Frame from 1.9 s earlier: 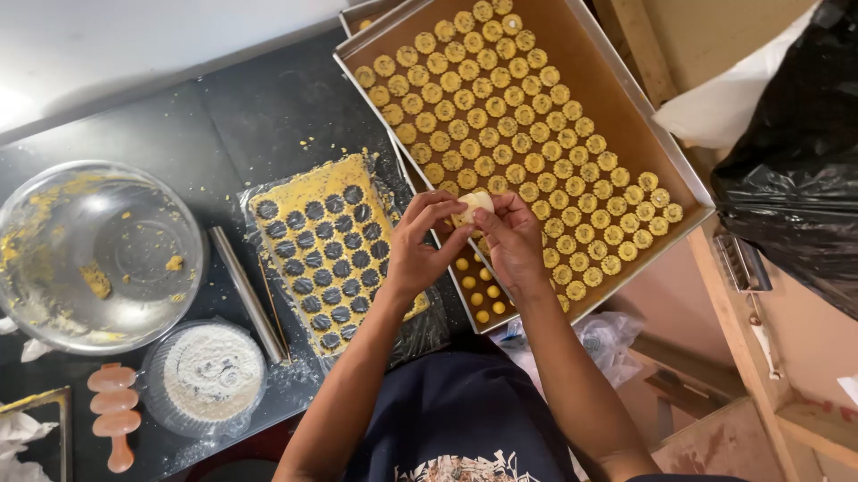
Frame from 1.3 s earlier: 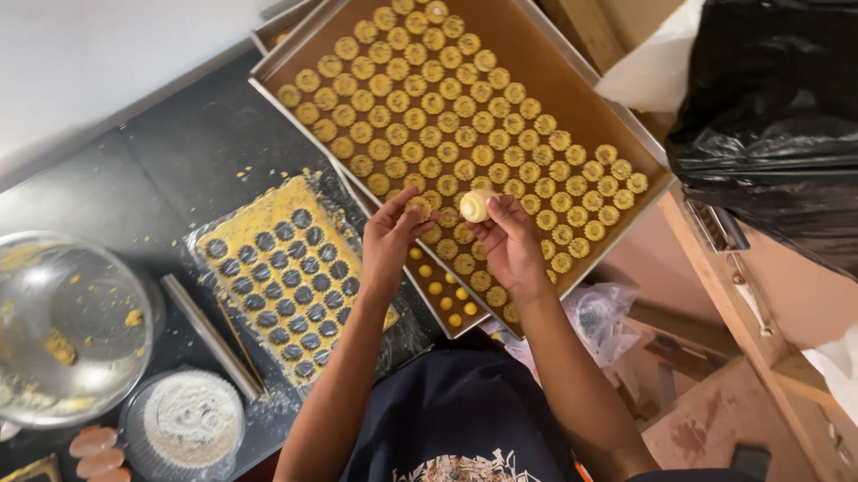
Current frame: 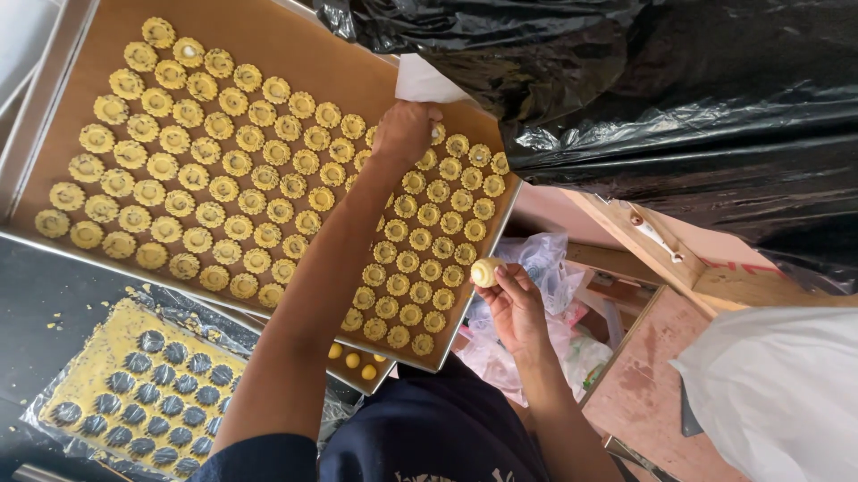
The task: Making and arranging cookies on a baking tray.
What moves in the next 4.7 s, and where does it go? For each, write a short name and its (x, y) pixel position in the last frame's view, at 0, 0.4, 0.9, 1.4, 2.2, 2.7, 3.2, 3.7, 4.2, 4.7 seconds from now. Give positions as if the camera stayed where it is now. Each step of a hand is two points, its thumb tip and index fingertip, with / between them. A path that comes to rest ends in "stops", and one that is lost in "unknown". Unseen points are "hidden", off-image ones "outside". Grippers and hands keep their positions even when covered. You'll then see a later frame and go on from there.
small cream plunger cookie cutter: (485, 272) (480, 275) (433, 266) (252, 348) (55, 415) (69, 408) (72, 405) (81, 397) (66, 412) (67, 404)
left hand: (430, 123)/(438, 116) (432, 123)/(440, 117) (393, 199)/(406, 183) (244, 355)/(247, 322) outside outside outside outside (67, 414)/(59, 412) (74, 390)/(78, 397)
right hand: (502, 271)/(499, 268) (497, 273)/(493, 271) (455, 259)/(439, 258) (262, 324)/(251, 331) (74, 420)/(21, 418) (93, 400)/(27, 408) (88, 412)/(54, 400) (97, 405)/(66, 395) (71, 420)/(49, 404) (52, 420)/(43, 411)

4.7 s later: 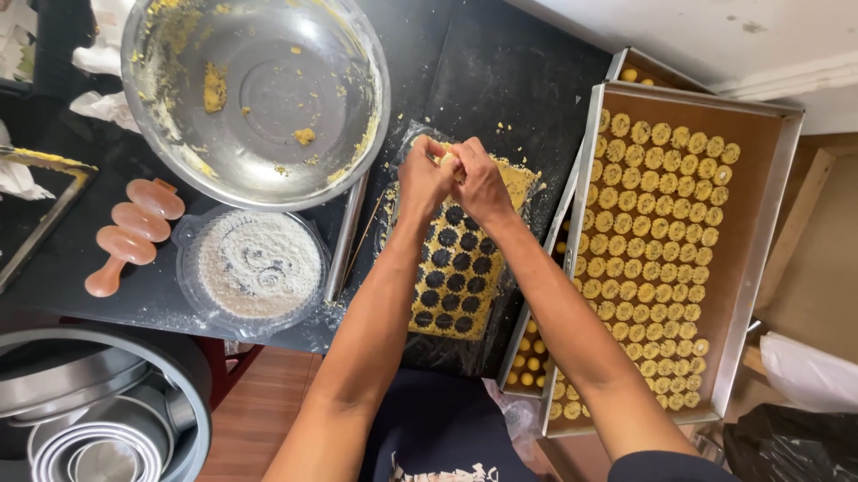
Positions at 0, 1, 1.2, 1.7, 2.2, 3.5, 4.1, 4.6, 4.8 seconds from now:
small cream plunger cookie cutter: (449, 161) (454, 161) (462, 155) (516, 217) (578, 265) (643, 318) (675, 340) (673, 350) (672, 347)
round yellow fluted cookie: hidden hidden hidden (509, 225) (570, 270) (633, 312) (665, 335) (661, 344) (673, 348)
left hand: (456, 159)/(439, 158) (403, 209)/(397, 200) (410, 215)/(402, 202) (521, 255)/(502, 199) (582, 295)/(592, 249) (637, 333)/(646, 315) (661, 352)/(672, 325) (660, 363)/(676, 342) (664, 362)/(679, 337)
right hand: (447, 161)/(450, 150) (447, 172)/(455, 152) (455, 166)/(466, 142) (544, 219)/(529, 199) (587, 267)/(586, 264) (628, 325)/(637, 315) (667, 351)/(679, 335) (677, 354)/(671, 333) (683, 358)/(683, 337)

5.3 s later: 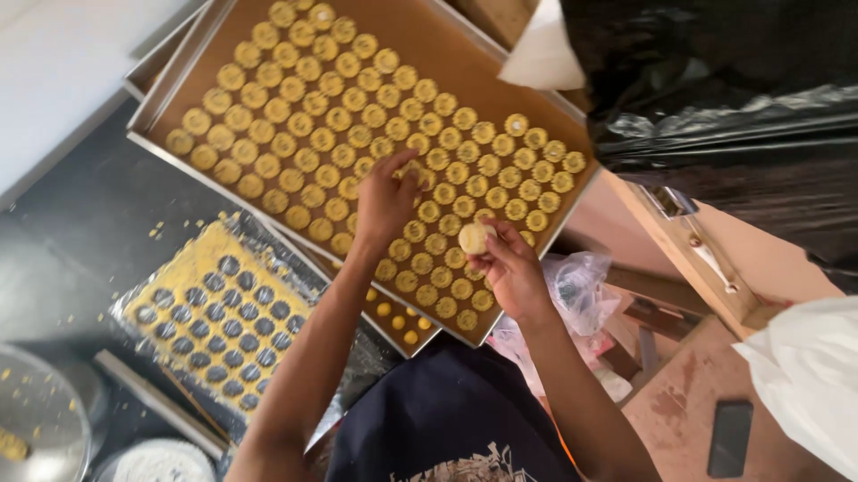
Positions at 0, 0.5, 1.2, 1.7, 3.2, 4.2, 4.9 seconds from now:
small cream plunger cookie cutter: (475, 237) (546, 273) (539, 265) (454, 221) (171, 289) stops
round yellow fluted cookie: (413, 175) (494, 108) (492, 118) stops
left hand: (415, 171)/(414, 151) (495, 107)/(488, 100) (485, 102)/(485, 101) (398, 176)/(393, 150) (179, 441)/(158, 434) (174, 438)/(153, 431) (163, 417)/(140, 410)
right hand: (491, 239)/(484, 223) (562, 276)/(556, 263) (556, 267)/(549, 256) (476, 215)/(458, 217) (182, 300)/(155, 283) (189, 296)/(167, 277) (185, 298)/(163, 283)

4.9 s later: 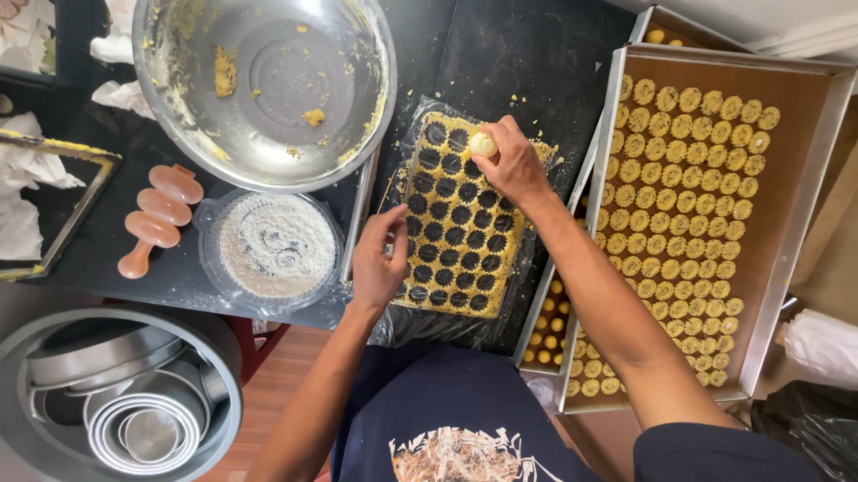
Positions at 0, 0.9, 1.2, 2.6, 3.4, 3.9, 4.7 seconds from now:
small cream plunger cookie cutter: (483, 145) (484, 139) (480, 138) (569, 244) (624, 292) (628, 302) (619, 301)
round yellow fluted cookie: hidden hidden hidden (553, 245) (606, 294) (602, 300) (591, 305)
left hand: (404, 227)/(404, 206) (490, 136)/(470, 138) (487, 140)/(471, 139) (566, 278)/(562, 232) (623, 329)/(643, 286) (615, 340)/(643, 300) (606, 339)/(623, 313)
right hand: (473, 156)/(482, 132) (474, 153)/(485, 133) (476, 154)/(484, 137) (588, 244)/(578, 220) (624, 289)/(630, 283) (629, 299)/(627, 279) (601, 302)/(609, 276)

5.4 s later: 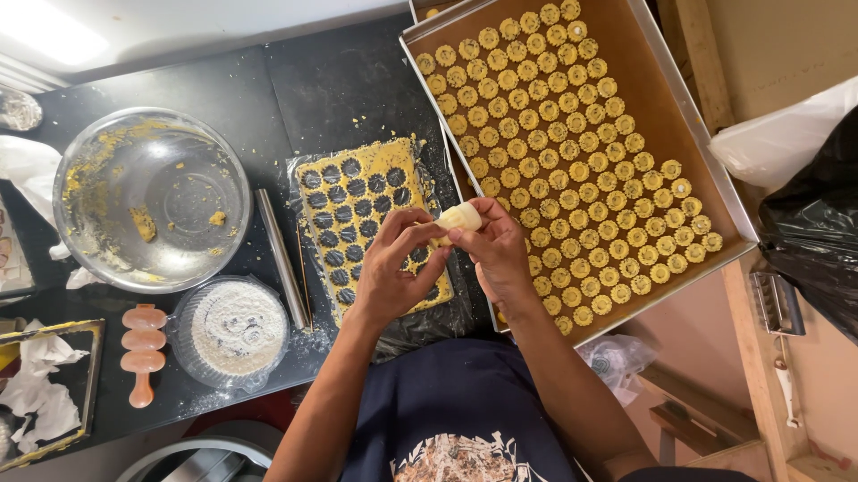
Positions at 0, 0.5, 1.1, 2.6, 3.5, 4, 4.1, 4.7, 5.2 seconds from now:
small cream plunger cookie cutter: (461, 217) (463, 218) (461, 219) (460, 218) (477, 223) (582, 252) (598, 262) (659, 296) (646, 291)
round yellow fluted cookie: (441, 233) (441, 234) (436, 236) (431, 233) (433, 232) (519, 211) (536, 206) (649, 149) (643, 153)
left hand: (447, 251)/(441, 229) (447, 251)/(440, 231) (450, 252)/(436, 220) (442, 251)/(426, 214) (429, 236)/(431, 206) (520, 195)/(526, 193) (539, 189)/(544, 186) (657, 146)/(669, 147) (649, 134)/(659, 136)
right hand: (455, 231)/(465, 208) (458, 231)/(464, 209) (454, 233)/(463, 208) (458, 228)/(465, 205) (498, 217)/(479, 208) (604, 255)/(584, 241) (619, 264)/(600, 251) (678, 303)/(666, 290) (667, 296)/(651, 284)

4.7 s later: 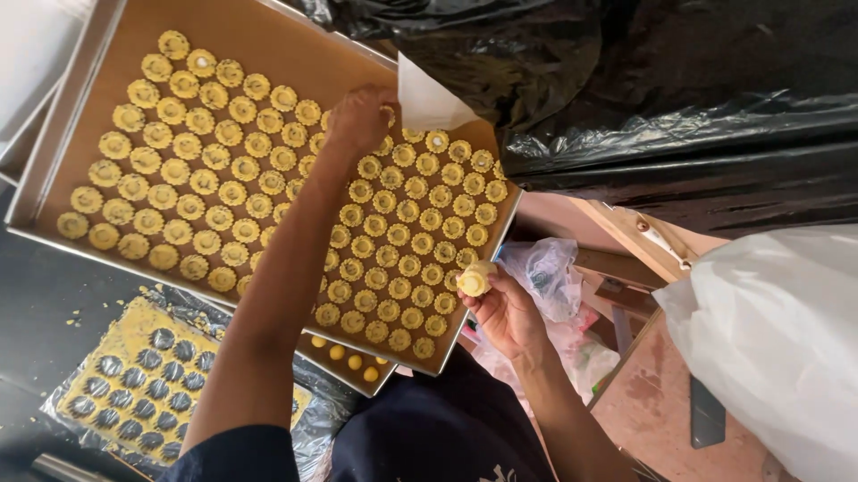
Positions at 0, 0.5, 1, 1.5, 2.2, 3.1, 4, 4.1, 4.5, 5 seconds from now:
small cream plunger cookie cutter: (475, 278) (463, 278) (451, 276) (306, 335) outside outside outside outside outside (132, 408)
left hand: (388, 111)/(401, 103) (375, 101)/(388, 95) (376, 113)/(382, 108) (281, 386)/(267, 353) outside outside outside outside outside outside
right hand: (492, 276)/(480, 265) (480, 275)/(468, 263) (470, 271)/(453, 265) (320, 321)/(306, 320) outside outside outside outside outside (120, 401)/(120, 391)

